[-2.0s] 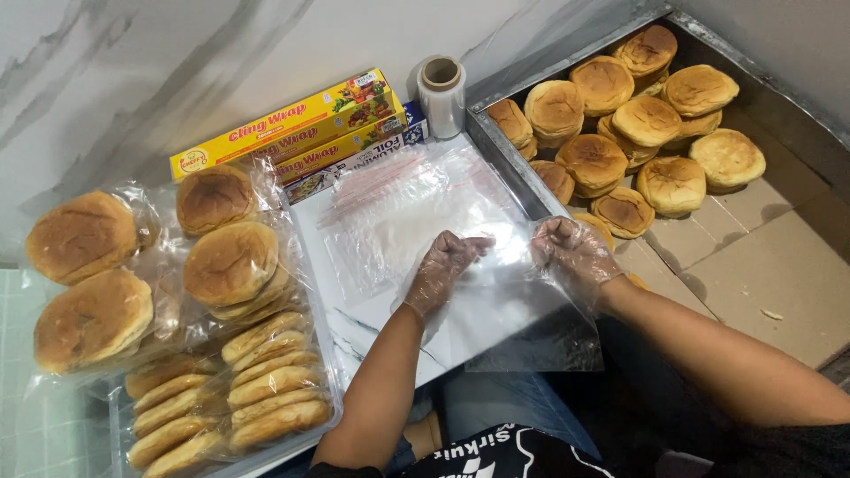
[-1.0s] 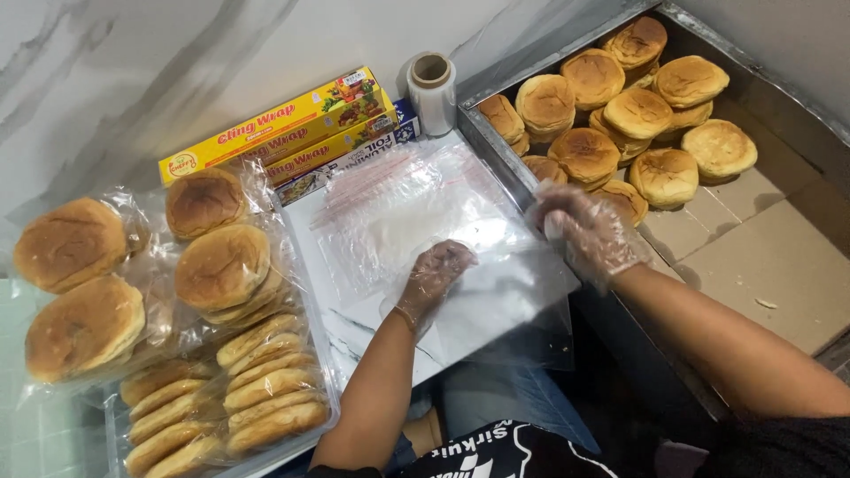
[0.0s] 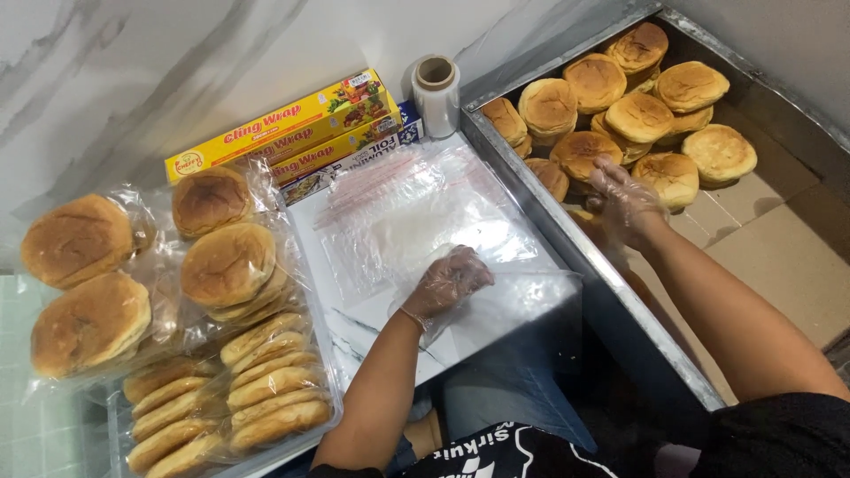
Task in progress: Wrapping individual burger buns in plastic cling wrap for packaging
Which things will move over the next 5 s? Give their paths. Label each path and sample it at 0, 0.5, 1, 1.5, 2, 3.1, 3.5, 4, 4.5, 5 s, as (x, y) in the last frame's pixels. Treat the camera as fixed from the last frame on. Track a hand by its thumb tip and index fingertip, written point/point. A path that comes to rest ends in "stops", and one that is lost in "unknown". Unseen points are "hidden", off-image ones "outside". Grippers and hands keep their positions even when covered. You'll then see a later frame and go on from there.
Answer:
clear plastic bag: (513, 308) (514, 313) (507, 311) (506, 322) (497, 340) (497, 272) (489, 273) (480, 271) stops
burger bun: (586, 154) (611, 158) (524, 236) (518, 277) (496, 335) (496, 276) (484, 278) (478, 269) (479, 274) (473, 277)
left hand: (495, 272)/(490, 278) (499, 287)/(495, 284) (493, 284)/(492, 278) (483, 267)/(468, 263) (490, 267)/(479, 267) (459, 233)/(466, 245) (443, 231)/(452, 243) (437, 226)/(448, 233) (465, 229)/(452, 235) (453, 234)/(441, 241)
right hand: (594, 171)/(600, 162) (625, 157)/(650, 151) (545, 235)/(547, 187) (543, 270)/(527, 236) (508, 293)/(493, 286) (529, 248)/(532, 219) (552, 230)/(556, 178) (495, 272)/(490, 231) (508, 247)/(507, 233) (496, 282)/(496, 242)

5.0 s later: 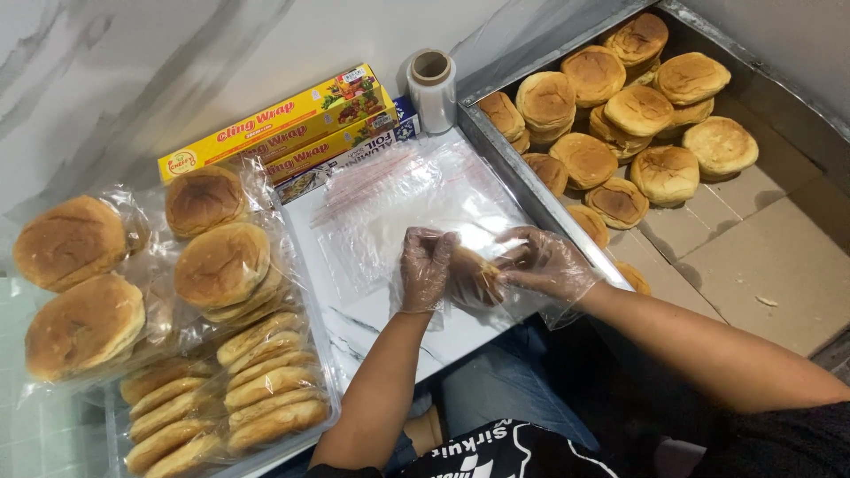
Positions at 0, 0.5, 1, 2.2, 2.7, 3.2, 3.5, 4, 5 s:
clear plastic bag: (478, 272) (489, 271) (491, 270) (482, 261) (464, 256) (465, 251) (452, 246) (479, 246) (471, 251)
burger bun: (473, 276) (487, 274) (491, 278) (482, 265) (454, 255) (456, 246) (443, 243) (476, 241) (462, 248)
left hand: (453, 232)/(440, 239) (472, 237)/(464, 232) (464, 235)/(461, 231) (428, 235)/(437, 229) (388, 223)/(393, 222) (406, 219)/(409, 221) (392, 222)/(390, 225) (410, 221)/(424, 214) (429, 222)/(406, 217)
right hand: (496, 281)/(496, 239) (517, 232)/(522, 227) (520, 226)/(527, 219) (526, 231)/(528, 221) (505, 270)/(504, 235) (520, 243)/(524, 200) (515, 228)/(518, 211) (489, 295)/(492, 257) (518, 221)/(524, 219)

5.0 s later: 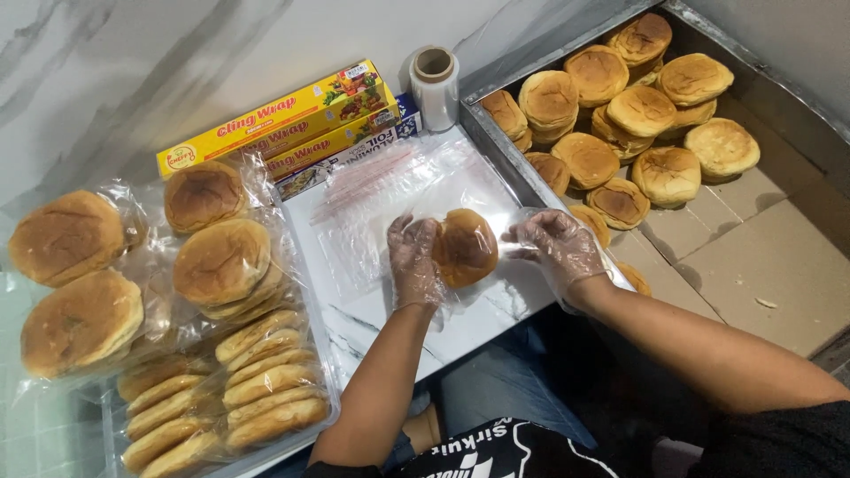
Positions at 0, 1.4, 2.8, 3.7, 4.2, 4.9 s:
clear plastic bag: (473, 250) (480, 273) (478, 254) (466, 265) (467, 267) (463, 273)
burger bun: (464, 247) (477, 286) (475, 254) (464, 274) stops
left hand: (431, 220)/(408, 215) (423, 222)/(442, 246) (429, 223)/(436, 236) (397, 233)/(415, 236) (386, 230)/(414, 252) (383, 225)/(412, 248)
right hand: (521, 220)/(526, 219) (520, 221)/(522, 214) (515, 227)/(523, 238) (514, 244)/(508, 241) (516, 251)/(501, 261) (495, 275)/(498, 243)

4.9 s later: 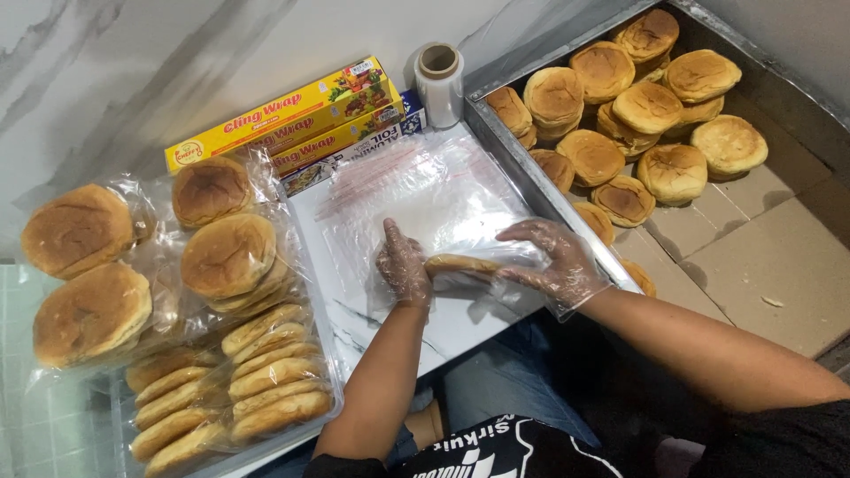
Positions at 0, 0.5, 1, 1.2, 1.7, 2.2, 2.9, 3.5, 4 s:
clear plastic bag: (467, 268) (497, 247) (499, 256) (506, 253) (508, 253) (522, 255) (184, 181) (218, 180) (196, 184)
burger bun: (464, 270) (493, 245) (495, 256) (502, 253) (504, 253) (507, 254) (172, 183) (213, 179) (187, 186)
left hand: (388, 221)/(416, 243) (461, 223)/(452, 214) (442, 224)/(446, 233) (446, 221)/(442, 209) (468, 247)/(466, 230) (477, 240)/(473, 237) (122, 169)/(84, 172) (186, 149)/(136, 128) (315, 214)/(240, 160)
right hand: (499, 270)/(502, 238) (528, 216)/(530, 220) (545, 212)/(548, 220) (554, 204)/(555, 214) (561, 199)/(557, 214) (593, 188)/(587, 201) (569, 191)/(583, 208) (561, 190)/(569, 214) (561, 196)/(569, 215)

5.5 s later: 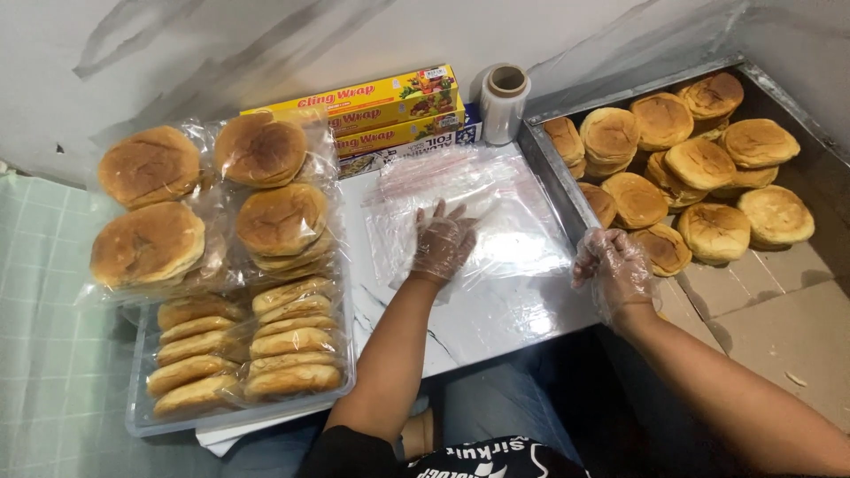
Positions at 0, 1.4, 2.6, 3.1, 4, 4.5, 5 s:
clear plastic bag: (502, 236) (518, 256) (504, 321) (501, 306) (505, 302) (506, 301) (506, 310)
left hand: (472, 233)/(475, 223) (481, 226)/(465, 188) (510, 287)/(507, 280) (504, 274)/(507, 268) (516, 285)/(520, 272) (514, 266)/(514, 259) (519, 280)/(522, 276)
right hand: (589, 230)/(594, 244) (565, 258)/(573, 219) (516, 306)/(510, 278) (534, 293)/(535, 283) (524, 307)/(534, 236) (541, 289)/(542, 244) (534, 288)/(523, 249)

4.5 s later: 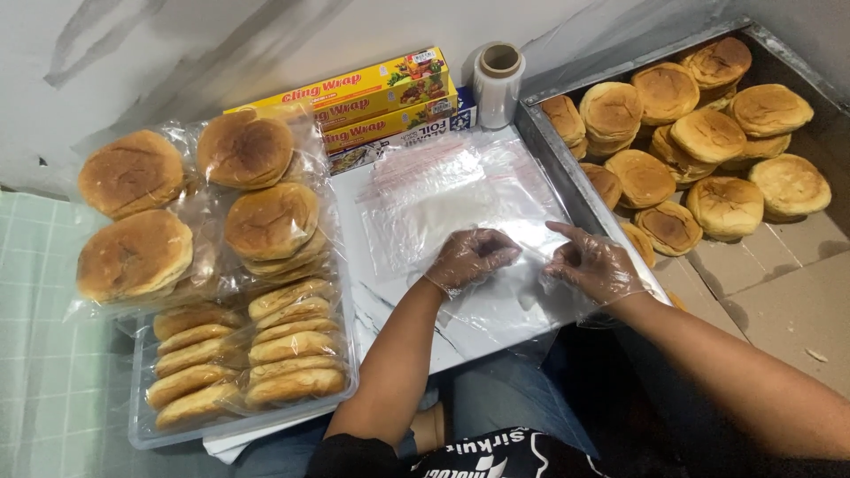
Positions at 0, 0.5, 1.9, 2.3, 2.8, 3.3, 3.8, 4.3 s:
clear plastic bag: (513, 287) (513, 296) (508, 286) (528, 270) (526, 270) (518, 277) (511, 286) (518, 287)
left hand: (519, 250)/(518, 243) (524, 264)/(528, 260) (496, 241)/(507, 238) (497, 230)/(504, 198) (487, 221)/(485, 188) (503, 235)/(505, 203) (575, 310)/(572, 267) (572, 307)/(585, 291)
right hand: (548, 272)/(547, 226) (540, 272)/(527, 232) (541, 286)/(545, 281) (577, 229)/(570, 214) (559, 285)/(551, 206) (537, 280)/(519, 267) (538, 289)/(528, 274) (552, 307)/(516, 285)

